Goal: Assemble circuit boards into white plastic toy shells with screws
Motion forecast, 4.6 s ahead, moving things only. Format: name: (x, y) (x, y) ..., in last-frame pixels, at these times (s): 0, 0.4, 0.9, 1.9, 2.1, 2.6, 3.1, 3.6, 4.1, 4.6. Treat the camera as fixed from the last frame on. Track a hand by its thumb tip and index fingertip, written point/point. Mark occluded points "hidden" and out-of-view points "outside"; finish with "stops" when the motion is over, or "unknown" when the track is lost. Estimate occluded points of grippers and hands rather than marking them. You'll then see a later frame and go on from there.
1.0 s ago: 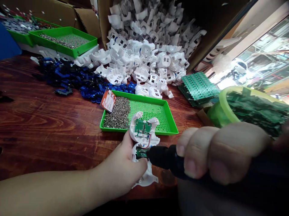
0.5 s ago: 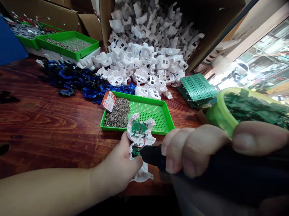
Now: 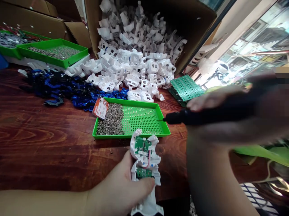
white toy shell with circuit boards: (145, 167) (149, 174) (147, 173) (145, 172) (145, 172) (142, 172) (146, 173) (148, 175) (149, 174) (148, 171)
black electric screwdriver: (193, 92) (193, 77) (191, 80) (183, 113) (175, 117) (174, 115) (189, 114) (182, 76) (178, 78) (184, 79)
left hand: (157, 177)/(150, 151) (161, 185)/(158, 166) (160, 184)/(156, 162) (148, 191)/(152, 155) (148, 191)/(152, 155) (148, 189)/(152, 155) (146, 192)/(151, 159) (153, 206)/(153, 155) (153, 197)/(153, 159) (152, 196)/(155, 163)

